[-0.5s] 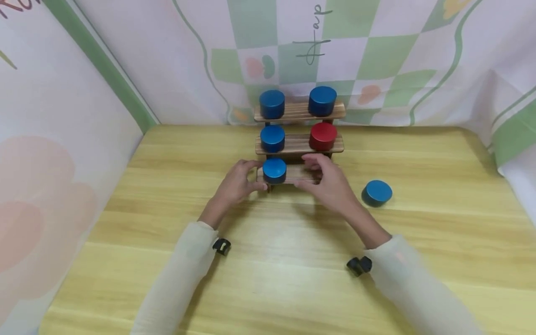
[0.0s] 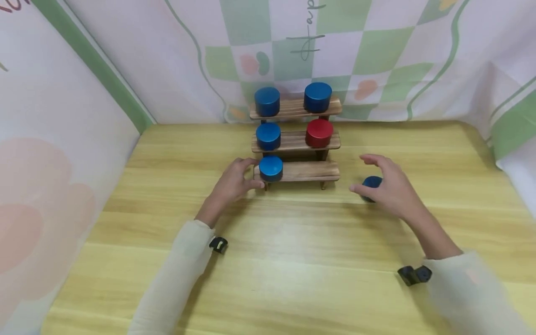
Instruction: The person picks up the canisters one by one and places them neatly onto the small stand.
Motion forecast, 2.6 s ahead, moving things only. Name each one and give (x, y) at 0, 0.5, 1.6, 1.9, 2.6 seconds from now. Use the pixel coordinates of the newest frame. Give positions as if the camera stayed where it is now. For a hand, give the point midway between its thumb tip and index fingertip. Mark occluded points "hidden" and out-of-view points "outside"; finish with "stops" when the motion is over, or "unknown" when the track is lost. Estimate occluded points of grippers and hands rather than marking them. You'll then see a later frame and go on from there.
blue round canister: (372, 188) (372, 188) (372, 188) (367, 183) (332, 166)
right hand: (367, 170) (397, 179) (383, 188) (377, 181) (346, 165)

